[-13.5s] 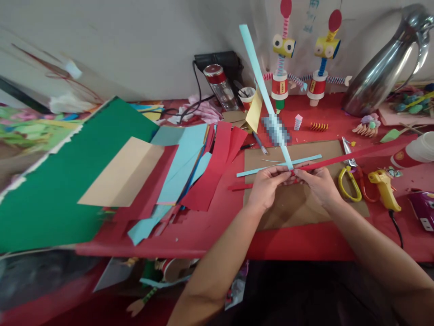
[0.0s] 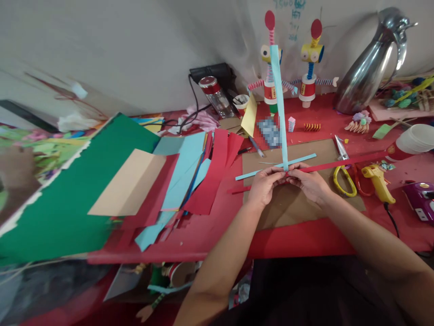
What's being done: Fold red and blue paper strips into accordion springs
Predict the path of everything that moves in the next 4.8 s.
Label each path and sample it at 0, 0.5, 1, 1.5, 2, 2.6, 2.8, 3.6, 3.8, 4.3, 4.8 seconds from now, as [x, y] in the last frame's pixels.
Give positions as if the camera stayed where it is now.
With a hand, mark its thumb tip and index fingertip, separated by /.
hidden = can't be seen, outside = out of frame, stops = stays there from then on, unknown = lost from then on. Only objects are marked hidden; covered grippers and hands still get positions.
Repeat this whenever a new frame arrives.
right hand: [287, 171]/[291, 171] [287, 170]/[292, 170] [289, 171]/[291, 170] [287, 173]/[290, 169] [283, 180]/[285, 172] [287, 166]/[288, 173] [288, 165]/[290, 172] [284, 171]/[285, 171] stops

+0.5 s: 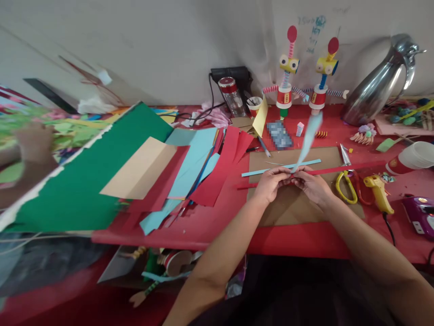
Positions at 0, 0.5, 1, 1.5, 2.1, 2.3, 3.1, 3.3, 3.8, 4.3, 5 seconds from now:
right hand: [293, 172]/[297, 172] [295, 172]/[297, 172] [293, 174]/[296, 171] [288, 180]/[291, 173] [294, 168]/[294, 174] [295, 167]/[296, 174] [291, 172]/[291, 173] [290, 172]/[291, 173] [293, 172]/[293, 173] stops

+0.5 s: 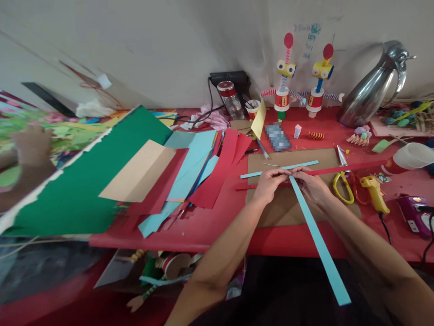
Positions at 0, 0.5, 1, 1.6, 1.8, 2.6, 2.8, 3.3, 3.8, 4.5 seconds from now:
left hand: [289, 177]/[291, 174] [286, 177]/[289, 172] [288, 173]/[288, 170] [288, 171]/[283, 170] [288, 172]/[284, 169] [289, 171]/[285, 172] [288, 172]/[283, 173] [291, 174]/[287, 172] stops
right hand: [292, 173]/[295, 173] [290, 176]/[293, 172] [286, 181]/[289, 174] [292, 169]/[291, 175] [293, 168]/[293, 175] [289, 173]/[288, 174] [288, 173]/[289, 174] [290, 173]/[291, 175] stops

